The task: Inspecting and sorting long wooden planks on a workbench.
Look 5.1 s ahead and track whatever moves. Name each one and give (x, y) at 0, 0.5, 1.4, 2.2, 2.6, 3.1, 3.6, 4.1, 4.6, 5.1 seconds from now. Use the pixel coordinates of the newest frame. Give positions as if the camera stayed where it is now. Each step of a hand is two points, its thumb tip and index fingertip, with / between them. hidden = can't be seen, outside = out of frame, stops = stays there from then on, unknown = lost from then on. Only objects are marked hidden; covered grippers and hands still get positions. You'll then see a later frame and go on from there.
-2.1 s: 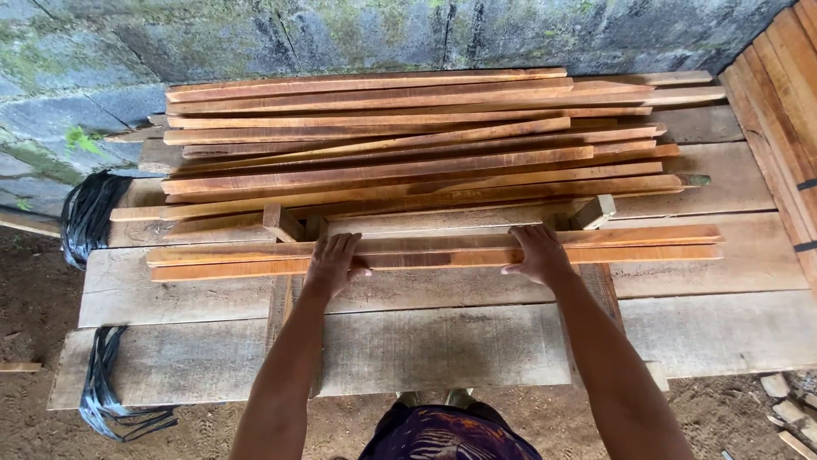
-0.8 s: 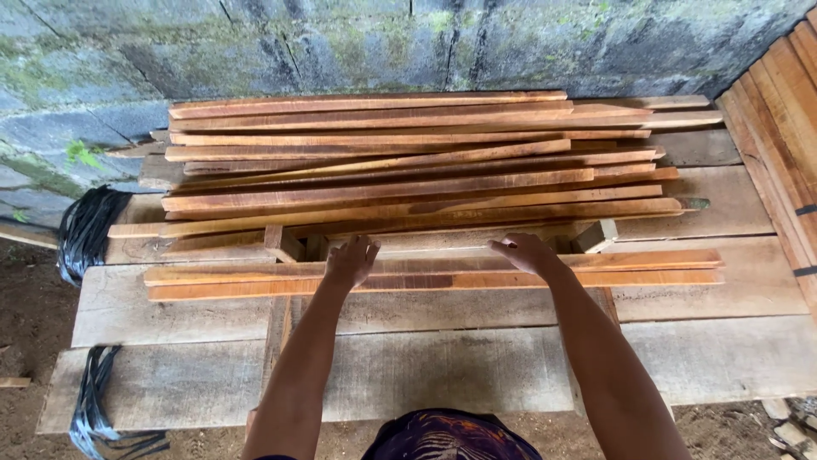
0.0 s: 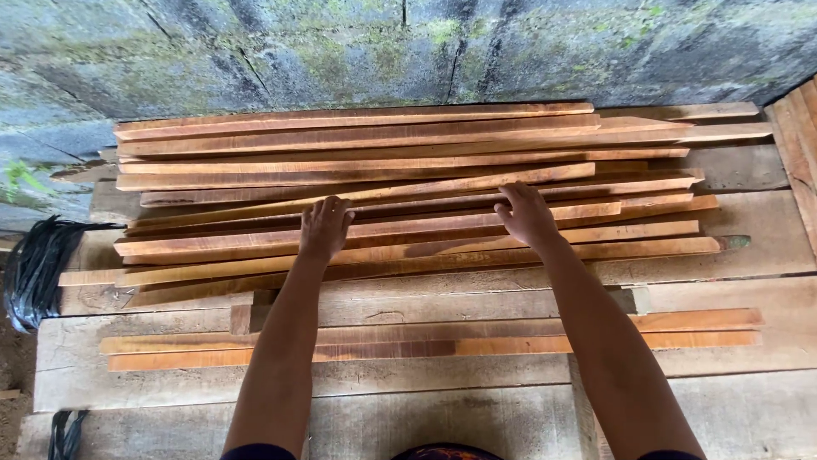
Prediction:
long orange-brown wooden plank: (415, 208) (414, 211) (401, 210) (428, 288) (436, 339) (431, 352) (431, 352) (430, 352) (430, 351) (429, 381)
left hand: (350, 216)/(347, 205) (347, 220)/(343, 206) (340, 224)/(329, 204) (348, 303)/(332, 278) (347, 354)/(338, 328) (348, 360)/(348, 338) (346, 361)/(347, 343) (390, 369)/(383, 327) (428, 357)/(438, 322) (392, 367)/(404, 350)
right hand: (498, 208)/(500, 187) (496, 207)/(503, 190) (512, 214)/(524, 199) (549, 296)/(562, 274) (545, 350)/(564, 328) (528, 369)/(534, 347) (524, 360)/(530, 349) (490, 374)/(494, 331) (447, 367)/(444, 325) (490, 370)/(472, 355)

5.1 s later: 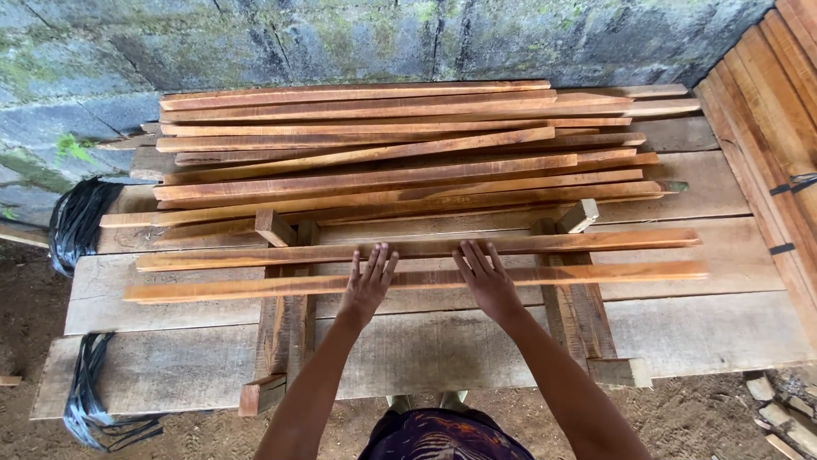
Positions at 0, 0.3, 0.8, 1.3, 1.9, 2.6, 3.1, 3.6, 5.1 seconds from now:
long orange-brown wooden plank: (419, 280) (421, 286) (426, 288) (426, 288) (426, 290) (428, 266) (426, 258) (424, 258) (418, 257)
left hand: (387, 272)/(396, 251) (397, 302)/(391, 274) (382, 277)/(383, 264) (379, 276)/(375, 268) (379, 303)/(369, 282) (367, 275)/(370, 254) (372, 280)/(363, 238) (418, 275)/(418, 233) (393, 253)/(375, 255)
right hand: (470, 271)/(454, 251) (467, 296)/(469, 272) (466, 272)/(470, 263) (465, 267)/(475, 262) (476, 299)/(478, 278) (484, 275)/(485, 261) (472, 278)/(480, 231) (438, 274)/(434, 227) (422, 246)/(450, 253)

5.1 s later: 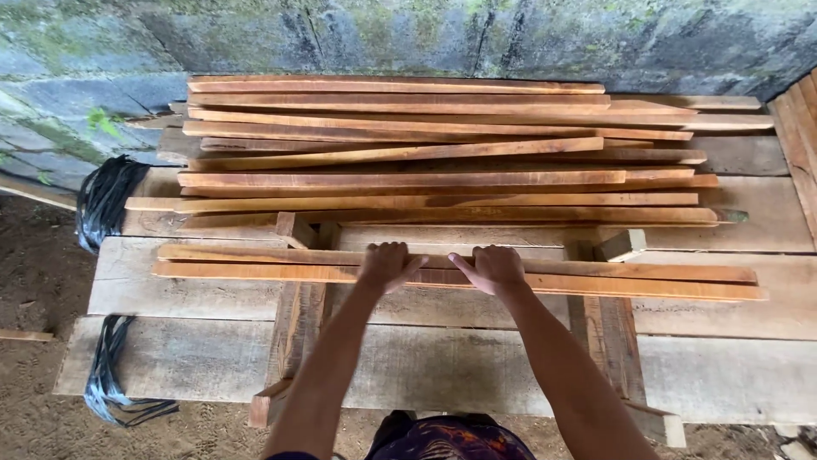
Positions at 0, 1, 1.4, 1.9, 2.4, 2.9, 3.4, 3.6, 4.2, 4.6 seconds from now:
shorter reddish wooden plank: (401, 180) (401, 180) (401, 180) (401, 180) (413, 191) (439, 188) (449, 202) (439, 224) (451, 293) (448, 302)
left hand: (421, 265)/(401, 264) (422, 248)/(412, 259) (419, 235)/(412, 245) (368, 192)/(367, 170) (362, 206)/(355, 184) (384, 205)/(371, 181) (381, 204)/(380, 186) (382, 228)/(376, 201) (378, 298)/(372, 277) (381, 308)/(377, 288)
right hand: (453, 263)/(481, 270) (470, 249)/(479, 261) (472, 228)/(474, 245) (490, 187)/(490, 165) (499, 197)/(503, 184) (508, 204)/(525, 169) (544, 213)/(557, 184) (549, 232)/(562, 208) (538, 303)/(546, 283) (525, 312)/(529, 299)

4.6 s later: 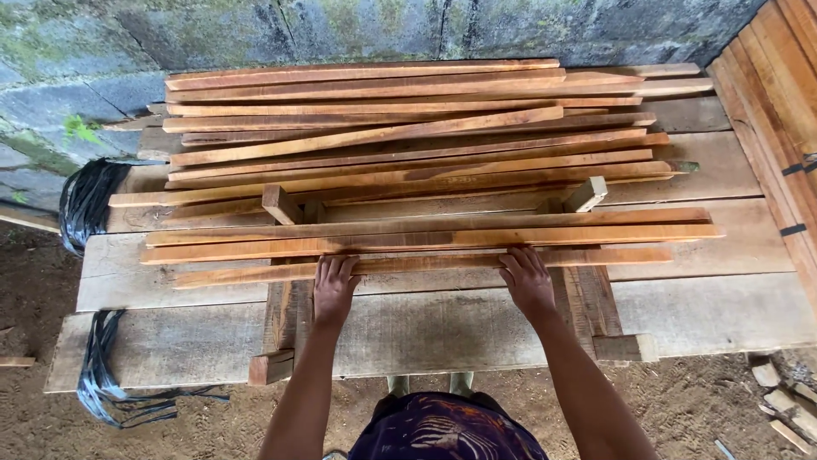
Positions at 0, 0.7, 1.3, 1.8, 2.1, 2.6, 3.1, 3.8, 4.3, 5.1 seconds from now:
left hand: (364, 277)/(358, 258) (346, 268)/(347, 254) (343, 266)/(345, 251) (399, 272)/(404, 220) (417, 267)/(424, 218) (359, 279)/(356, 220) (370, 248)/(354, 222) (373, 221)/(353, 230) (364, 173)/(352, 161) (344, 129)/(342, 113)
right hand: (498, 268)/(500, 256) (496, 259)/(498, 251) (501, 256)/(503, 249) (457, 268)/(453, 219) (437, 268)/(428, 216) (498, 276)/(496, 218) (479, 244)/(494, 217) (472, 216)/(491, 227) (467, 164)/(476, 149) (470, 126)/(470, 109)

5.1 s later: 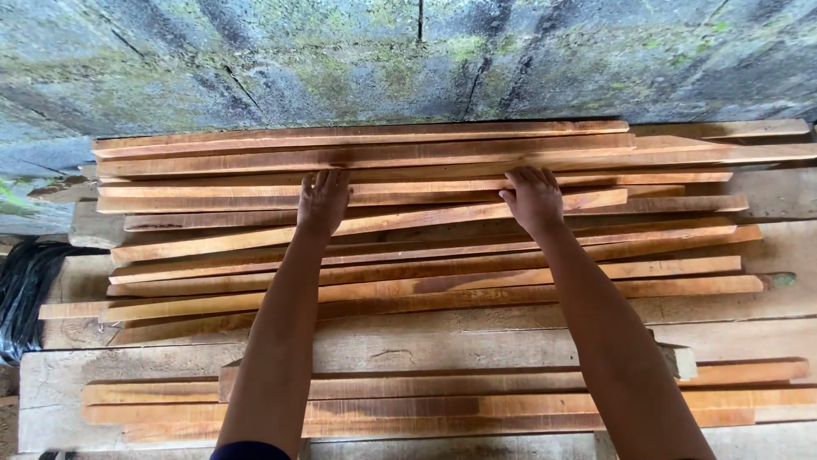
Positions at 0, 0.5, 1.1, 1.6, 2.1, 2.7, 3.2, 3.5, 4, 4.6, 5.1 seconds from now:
long light orange wooden plank: (415, 188) (422, 199) (435, 268) (469, 349) (463, 424) (462, 431) (457, 431) (456, 437) (455, 432) (459, 443) (466, 440)
left hand: (346, 194)/(344, 176) (340, 200)/(339, 193) (332, 266)/(329, 241) (336, 311)/(335, 303) (375, 412)/(349, 373) (363, 415)/(362, 395) (358, 417)/(358, 397) (374, 418)/(370, 379) (430, 415)/(443, 366) (373, 427)/(369, 364) (390, 432)/(377, 361)
right hand: (505, 194)/(506, 174) (510, 201)/(514, 188) (539, 266)/(549, 242) (567, 339)/(579, 331) (565, 401)/(591, 384) (558, 419)/(564, 401) (550, 414)/(556, 399) (522, 426)/(536, 382) (469, 423)/(465, 375) (526, 430)/(534, 372) (478, 423)/(488, 360)

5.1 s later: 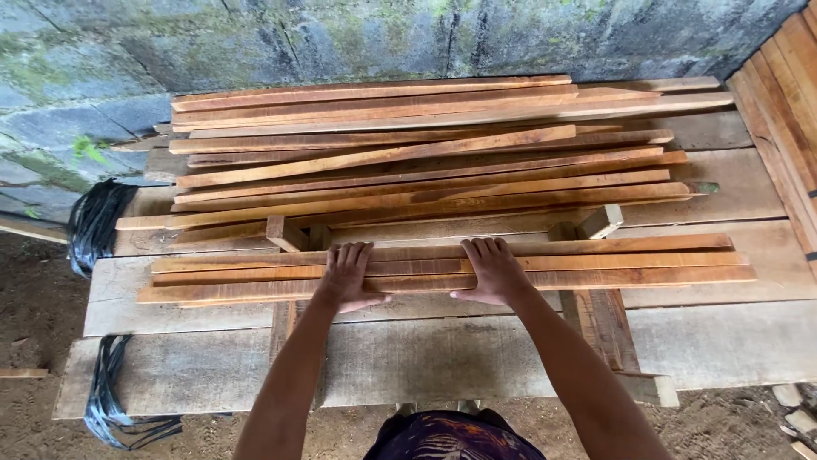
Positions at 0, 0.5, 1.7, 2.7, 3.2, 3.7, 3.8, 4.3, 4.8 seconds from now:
left hand: (386, 303)/(374, 244) (428, 280)/(407, 253) (384, 212)/(373, 215) (381, 204)/(362, 198) (378, 205)/(369, 200) (363, 174)/(359, 168) (358, 166)/(355, 157) (354, 169)/(351, 151) (350, 168)/(340, 151)
right hand: (458, 296)/(463, 244) (447, 263)/(465, 252) (461, 195)/(471, 199) (459, 195)/(466, 187) (461, 196)/(469, 192) (472, 158)/(474, 152) (472, 148)/(474, 144) (463, 142)/(472, 134) (469, 152)/(478, 135)

